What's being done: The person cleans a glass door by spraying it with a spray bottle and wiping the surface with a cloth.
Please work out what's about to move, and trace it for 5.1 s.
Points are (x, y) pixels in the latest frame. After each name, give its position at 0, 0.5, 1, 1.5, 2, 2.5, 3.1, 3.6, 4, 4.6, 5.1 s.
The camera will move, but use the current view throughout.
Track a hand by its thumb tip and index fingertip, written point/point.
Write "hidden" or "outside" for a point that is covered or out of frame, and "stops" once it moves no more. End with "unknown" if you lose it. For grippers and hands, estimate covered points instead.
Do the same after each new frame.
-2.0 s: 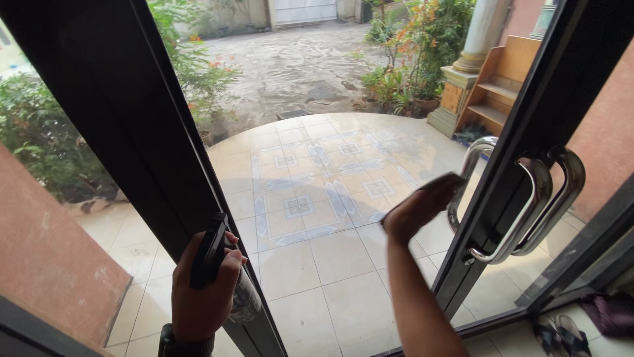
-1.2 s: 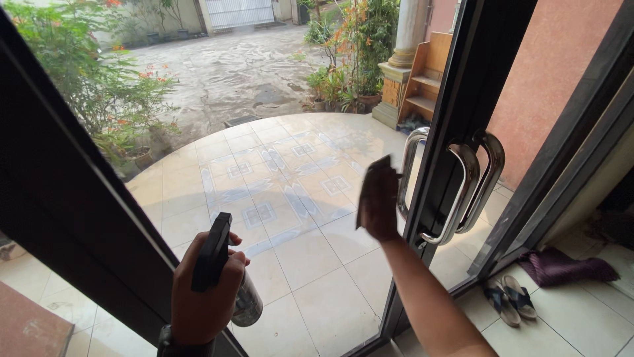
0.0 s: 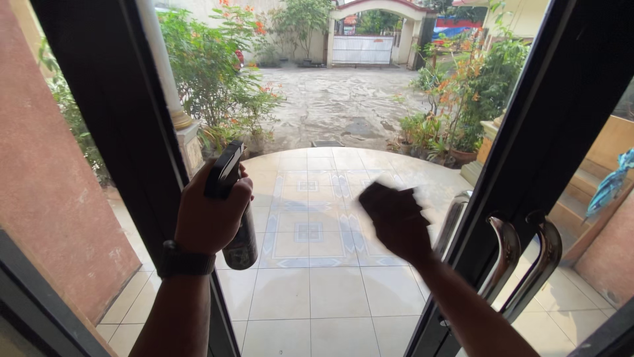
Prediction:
black spray bottle: (235, 212) (163, 192) (133, 157) (102, 117) (22, 41) (74, 29) (305, 36) (426, 65) (328, 49) (411, 121) (194, 113)
dark folded cloth: (388, 206) (368, 91) (253, 191) (280, 195) (276, 197) (283, 197) (308, 198) (297, 192) (413, 116) (405, 148) (400, 146)
left hand: (246, 181)/(244, 174) (175, 154)/(178, 149) (139, 116)/(148, 112) (93, 60)/(113, 65) outside outside outside (485, 1)/outside outside (463, 81)/(445, 71) (208, 72)/(207, 50)
right hand: (377, 212)/(366, 193) (337, 103)/(350, 58) (243, 212)/(219, 189) (268, 213)/(249, 194) (263, 211)/(244, 193) (269, 213)/(251, 193) (285, 215)/(268, 195) (297, 206)/(307, 186) (384, 126)/(400, 83) (360, 142)/(401, 116) (372, 150)/(398, 119)

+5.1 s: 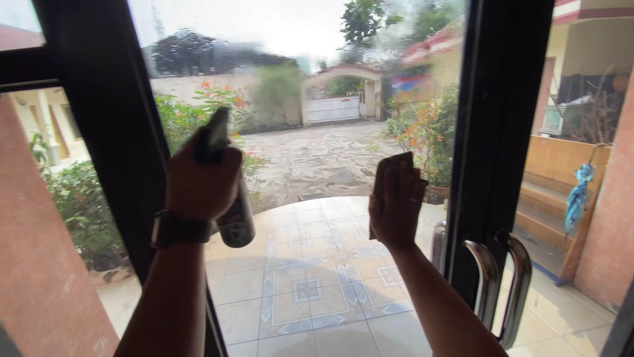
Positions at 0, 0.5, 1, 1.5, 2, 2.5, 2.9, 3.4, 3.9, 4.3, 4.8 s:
black spray bottle: (226, 183) (150, 220) (126, 213) (104, 211) (97, 212) (90, 209) (94, 211) (93, 214) (104, 212) (116, 212) (112, 216)
dark folded cloth: (396, 190) (426, 149) (322, 52) (149, 115) (194, 236) (155, 72) (155, 161) (187, 243) (202, 102) (368, 95) (342, 117)
left hand: (239, 150)/(235, 133) (142, 173)/(152, 172) (125, 166)/(140, 166) (109, 162)/(124, 162) (105, 163)/(120, 163) (96, 164)/(114, 164) (100, 166)/(116, 165) (96, 167)/(115, 168) (108, 166)/(124, 168) (113, 168)/(131, 167) (107, 169)/(125, 170)
right hand: (372, 197)/(390, 168) (403, 142)/(429, 111) (296, 39)/(312, 5) (133, 123)/(101, 82) (188, 252)/(158, 234) (119, 51)/(118, 23) (129, 172)/(129, 134) (172, 260)/(163, 237) (192, 107)/(174, 69) (358, 91)/(375, 54) (329, 107)/(351, 78)

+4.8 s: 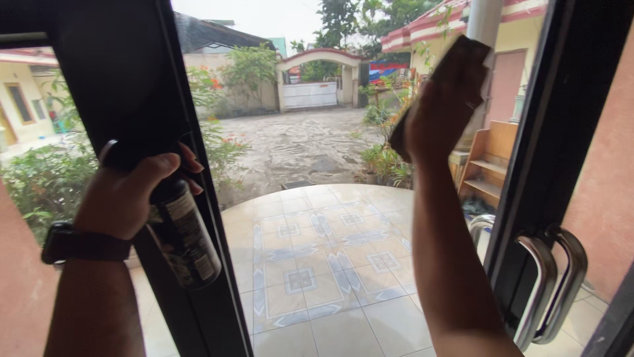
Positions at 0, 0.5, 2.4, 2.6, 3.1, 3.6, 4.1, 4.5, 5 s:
black spray bottle: (178, 218) (195, 209) (323, 157) (326, 157) (338, 131) (278, 128) (269, 113) (261, 116) (214, 128)
dark folded cloth: (444, 94) (269, 179) (362, 3) (404, 28) outside outside outside outside outside
left hand: (172, 157)/(188, 157) (203, 158)/(210, 154) (334, 107)/(327, 105) (337, 105)/(326, 107) (351, 71)/(337, 77) (284, 59)/(276, 73) (268, 35)/(269, 53) (259, 40)/(258, 58) (211, 44)/(208, 60)
right hand: (430, 82)/(462, 46) (256, 194)/(230, 166) outside (382, 37)/outside outside outside outside outside outside

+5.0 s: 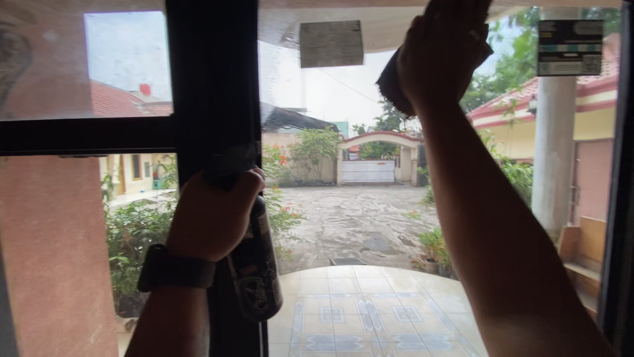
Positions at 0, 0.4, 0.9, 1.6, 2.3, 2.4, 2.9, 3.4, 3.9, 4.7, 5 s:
black spray bottle: (250, 240) (177, 256) (153, 262) (163, 264) (191, 268) (195, 275) (222, 308) (222, 293) (215, 283) (289, 304) (316, 303)
dark folded cloth: (436, 55) (320, 51) (295, 50) (269, 76) (287, 139) (281, 191) (342, 301) (453, 130) (275, 135) (523, 198) (521, 172)
left hand: (257, 176)/(256, 182) (193, 183)/(194, 186) (171, 189)/(169, 210) (180, 192)/(188, 206) (205, 200)/(209, 213) (209, 204)/(209, 218) (236, 242)/(242, 244) (236, 226)/(243, 231) (230, 218)/(229, 230) (304, 244)/(304, 246) (333, 245)/(325, 247)
right hand: (422, 25)/outside (291, 31)/outside (263, 38)/outside (246, 78)/(228, 29) (258, 146)/(256, 93) (252, 205)/(245, 153) (323, 318)/(305, 273) (428, 113)/(457, 69) (249, 147)/(243, 96) (489, 194)/(504, 152) (489, 166)/(513, 138)

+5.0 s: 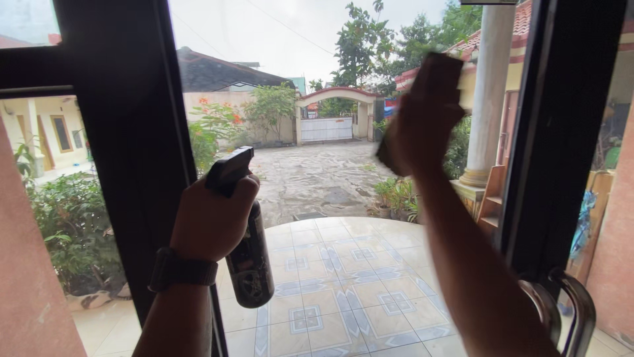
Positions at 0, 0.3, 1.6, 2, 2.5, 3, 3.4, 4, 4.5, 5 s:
black spray bottle: (243, 236) (264, 234) (91, 254) (45, 237) (130, 214) (254, 244) (253, 313) outside outside (212, 356)
dark folded cloth: (424, 111) (338, 197) (211, 48) outside (405, 20) (465, 201) (466, 285) (263, 147) (230, 331) (432, 263)
left hand: (254, 182)/(250, 187) (273, 178)/(263, 183) (97, 183)/(106, 193) (59, 166)/(66, 182) (144, 155)/(154, 163) (265, 199)/(266, 193) (256, 267)/(256, 259) (117, 315)/(123, 308) (139, 318)/(150, 309) (226, 308)/(231, 300)
right hand: (400, 107)/(417, 80) (315, 222)/(305, 173) (175, 41)/outside outside outside (456, 193)/(470, 158) (453, 276)/(473, 245) (245, 154)/(233, 101) (222, 343)/(197, 319) (412, 266)/(422, 230)

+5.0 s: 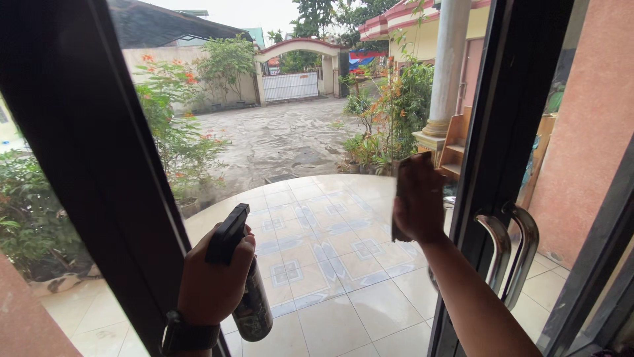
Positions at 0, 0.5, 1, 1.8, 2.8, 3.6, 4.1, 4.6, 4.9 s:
black spray bottle: (244, 280) (272, 273) (285, 284) outside outside (308, 303) (347, 282) (343, 295) (318, 316)
dark folded cloth: (414, 193) (424, 231) (380, 147) (342, 106) (350, 284) (398, 276) (468, 105) (454, 174) (463, 87)
left hand: (250, 241)/(251, 236) (272, 239)/(271, 235) (292, 246)/(280, 238) (219, 352)/(205, 339) (222, 339)/(218, 321) (313, 280)/(309, 270) (353, 261)/(347, 250) (347, 272)/(338, 257) (324, 286)/(308, 271)
right hand: (397, 197)/(405, 166) (415, 226)/(436, 201) (347, 171)/(350, 126) (315, 120)/(310, 80) (335, 287)/(342, 258) (382, 279)/(384, 252) (452, 102)/(470, 67) (438, 169)/(451, 139) (442, 72)/(468, 32)

